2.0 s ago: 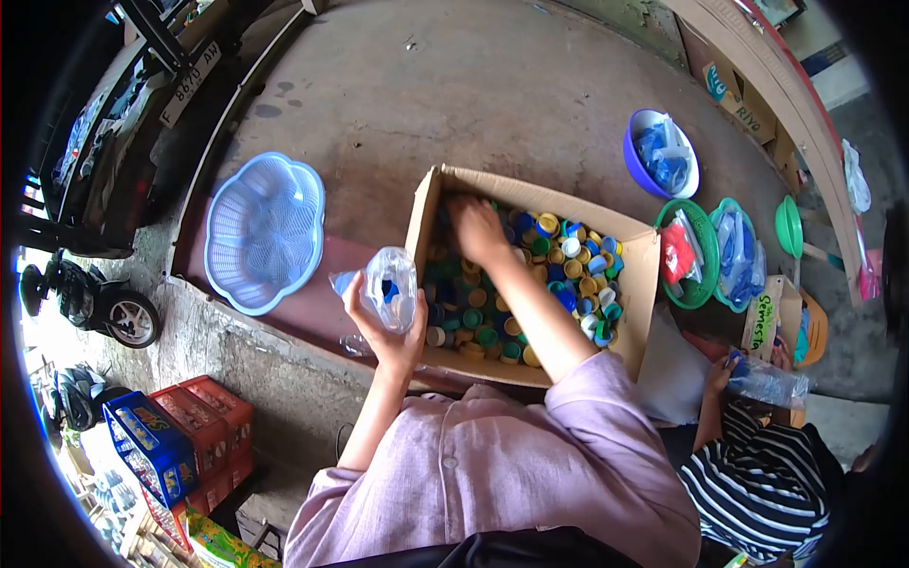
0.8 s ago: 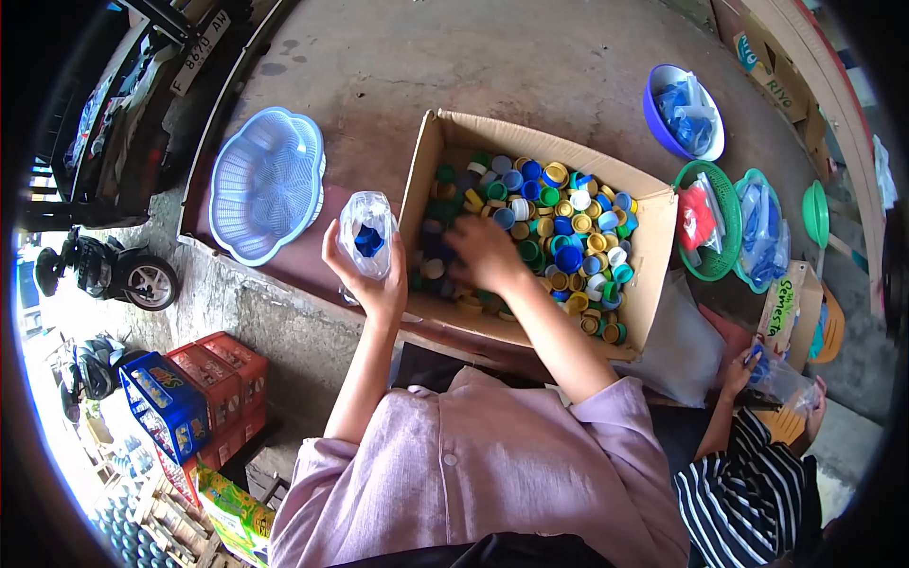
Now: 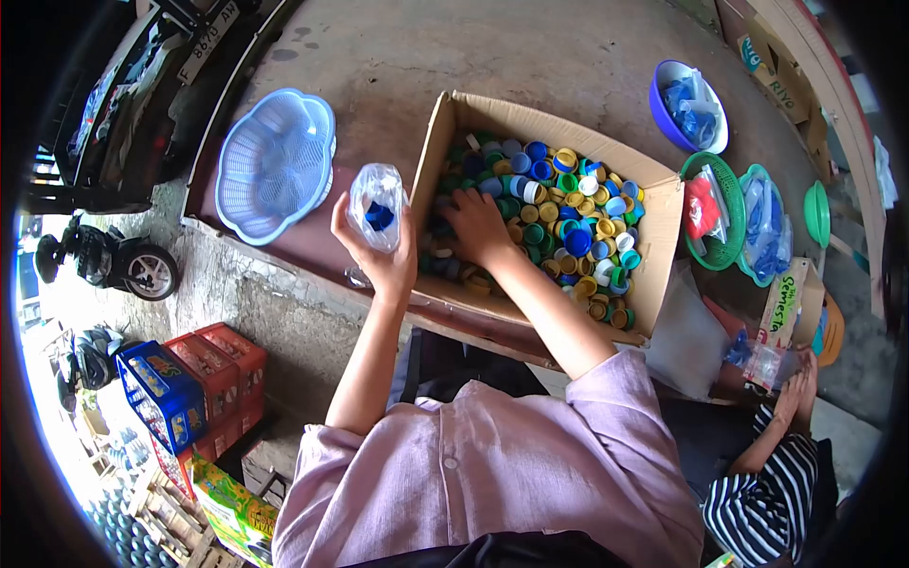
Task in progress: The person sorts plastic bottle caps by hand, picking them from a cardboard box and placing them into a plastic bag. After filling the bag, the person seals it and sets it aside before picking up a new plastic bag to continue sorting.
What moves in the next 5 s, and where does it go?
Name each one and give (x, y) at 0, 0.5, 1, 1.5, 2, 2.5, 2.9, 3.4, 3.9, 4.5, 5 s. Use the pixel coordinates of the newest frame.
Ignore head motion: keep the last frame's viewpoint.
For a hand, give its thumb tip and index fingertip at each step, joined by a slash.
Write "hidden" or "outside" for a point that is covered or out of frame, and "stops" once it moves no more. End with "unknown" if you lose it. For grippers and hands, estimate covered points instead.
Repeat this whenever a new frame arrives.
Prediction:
blue and teal nested bottle caps: hidden (483, 210) (546, 213) (392, 214) hidden hidden hidden hidden hidden hidden hidden
blue bottle cap: hidden hidden hidden hidden hidden hidden hidden hidden hidden (516, 233) (439, 215)
left hand: (403, 207)/(345, 192) (412, 215)/(355, 194) (416, 209)/(358, 187) (410, 214)/(352, 189) (406, 208)/(346, 190) (410, 207)/(353, 186) (412, 206)/(354, 185) (410, 210)/(354, 188) (410, 211)/(354, 189) (416, 212)/(359, 187) (438, 223)/(367, 185)
right hand: (450, 234)/(440, 209) (486, 222)/(478, 198) (538, 223)/(542, 191) (401, 221)/(382, 180) (510, 272)/(497, 226) (515, 191)/(512, 171) (544, 285)/(516, 262) (477, 227)/(468, 220) (500, 246)/(491, 220) (519, 249)/(520, 211) (446, 233)/(451, 215)

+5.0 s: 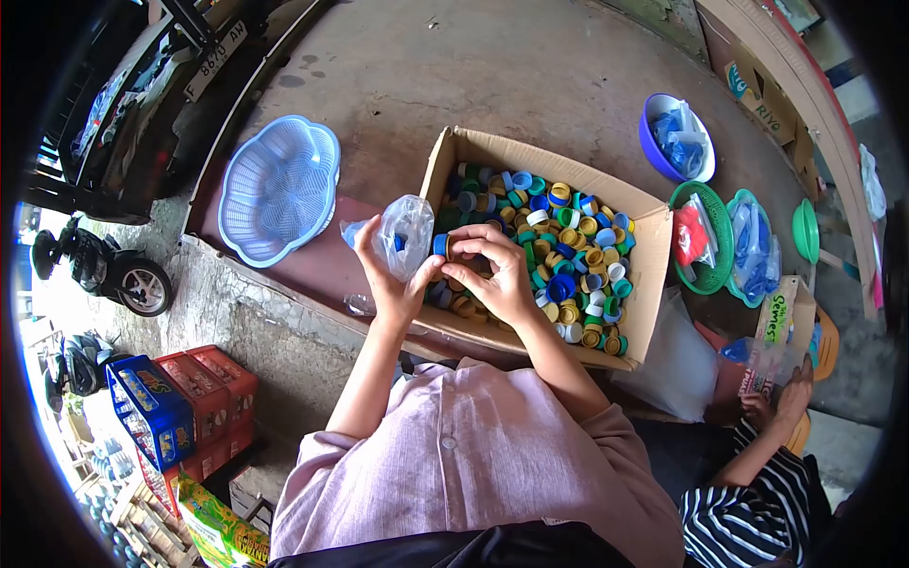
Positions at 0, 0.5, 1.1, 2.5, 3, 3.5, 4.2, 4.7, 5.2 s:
left hand: (440, 253)/(373, 215) (451, 264)/(384, 214) (460, 270)/(441, 230) (428, 246)/(382, 216) (429, 243)/(376, 207) (428, 239)/(376, 207) unknown
right hand: (448, 262)/(453, 245) (455, 263)/(454, 258) (464, 246)/(450, 244) (426, 269)/(427, 235) (530, 292)/(518, 258) (542, 261)/(536, 243) (506, 268)/(506, 258) (529, 262)/(521, 240) (527, 250)/(533, 232)

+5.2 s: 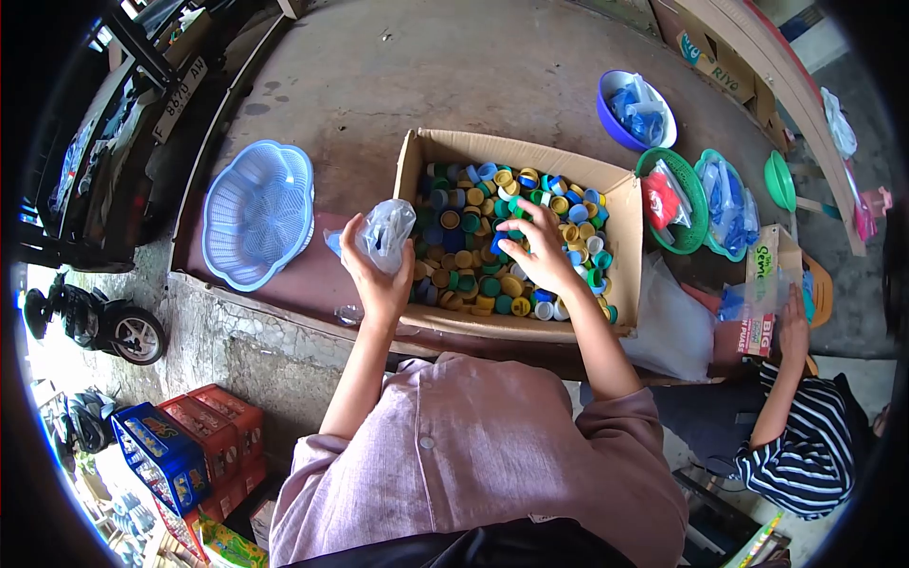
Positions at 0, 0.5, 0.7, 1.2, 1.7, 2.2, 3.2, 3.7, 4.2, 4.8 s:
clear plastic bag of blue caps: (379, 233) (378, 230) (381, 233) (475, 262) (543, 244) (557, 285) (555, 299) (537, 330) (543, 322) (554, 311)
right hand: (503, 235)/(506, 217) (381, 257)/(388, 237) (395, 247)/(399, 239) (509, 203)/(525, 168) (614, 231)/(634, 183) (635, 283)/(646, 261) (629, 322)/(661, 259) (633, 330)/(642, 283) (668, 323)/(679, 316) (694, 339)/(708, 342)

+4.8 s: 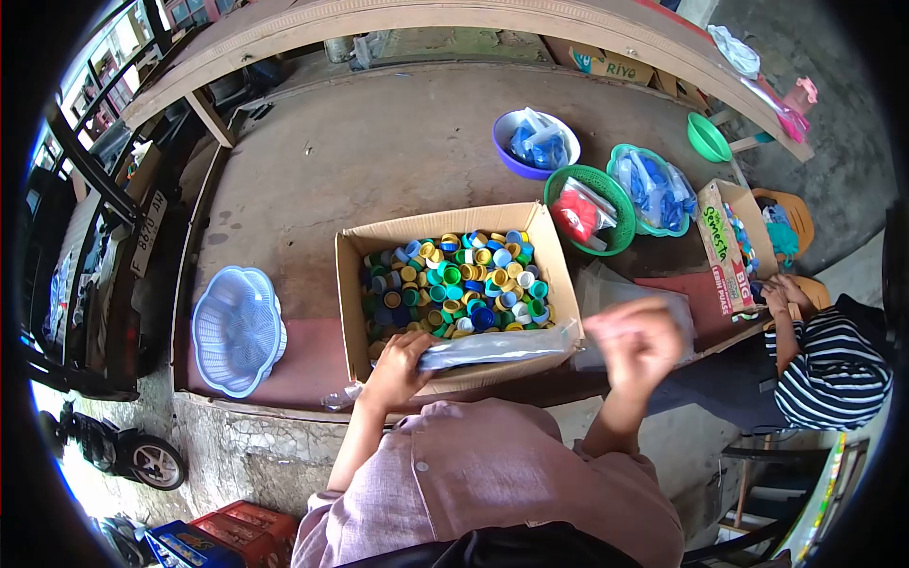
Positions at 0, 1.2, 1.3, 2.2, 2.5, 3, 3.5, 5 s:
clear plastic bag of blue caps: (493, 348) (456, 261) (455, 224) (448, 224) (447, 239) (452, 261) (483, 301) (456, 343)
left hand: (435, 364)/(435, 342) (416, 276)/(415, 280) (411, 247)/(410, 251) (412, 238)/(417, 231) (395, 209)/(396, 202) (382, 245)/(392, 237) (436, 285)/(445, 255) (467, 297)/(475, 288)
right hand: (595, 324)/(609, 321) (473, 271)/(465, 270) (475, 240)/(467, 239) (480, 239)/(475, 236) (494, 212)/(486, 204) (494, 224)/(500, 213) (497, 252)/(501, 237) (476, 317)/(473, 295)

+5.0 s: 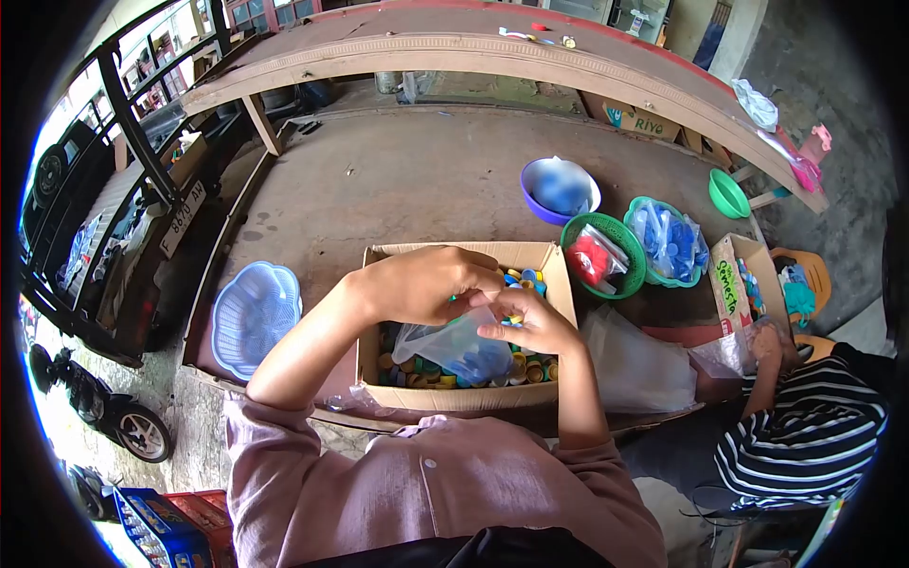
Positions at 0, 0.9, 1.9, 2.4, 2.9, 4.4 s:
clear plastic bag of blue caps: (457, 346) (476, 215) (461, 261) (460, 257) (457, 261) (449, 276)
left hand: (472, 304)/(479, 296) (449, 252)/(449, 250) (440, 268)/(441, 272) (437, 268)/(443, 262) (449, 274)/(446, 260) (413, 259)/(395, 239)
right hand: (479, 328)/(479, 309) (491, 233)/(491, 214) (487, 270)/(491, 275) (487, 267)/(490, 274) (481, 267)/(488, 254) (473, 282)/(471, 267)

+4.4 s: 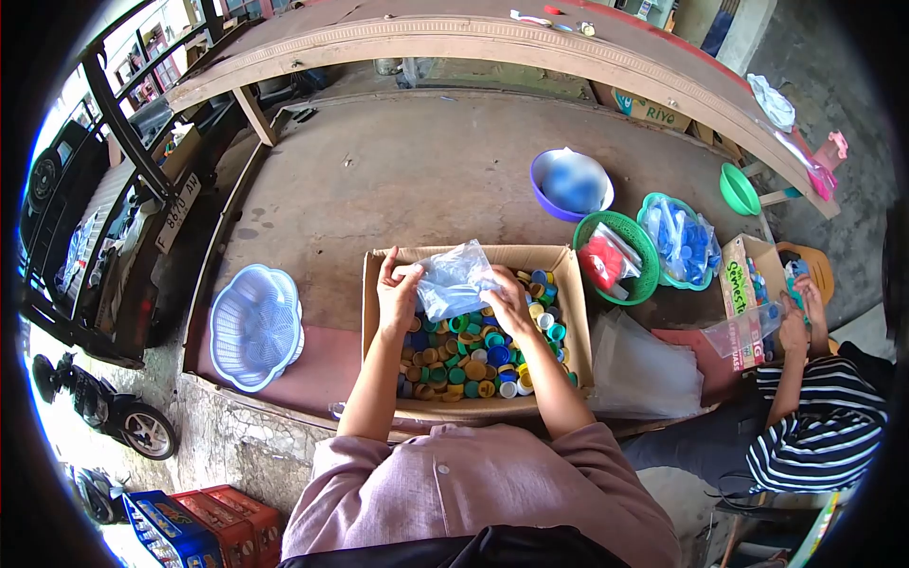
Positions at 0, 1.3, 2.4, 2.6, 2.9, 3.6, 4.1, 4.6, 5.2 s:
clear plastic bag of blue caps: (456, 283) (469, 287) stops
left hand: (418, 265)/(398, 242) (442, 273)/(450, 260) (447, 278)/(437, 269) (450, 281)/(448, 276) (443, 275)/(441, 267) (439, 282)/(438, 274) (435, 273)/(432, 271) (444, 288)/(445, 279) (437, 271)/(439, 270)
right hand: (482, 289)/(479, 272) (491, 272)/(498, 276) (515, 260)/(526, 266) (515, 260)/(523, 260) (504, 273)/(509, 268) stops

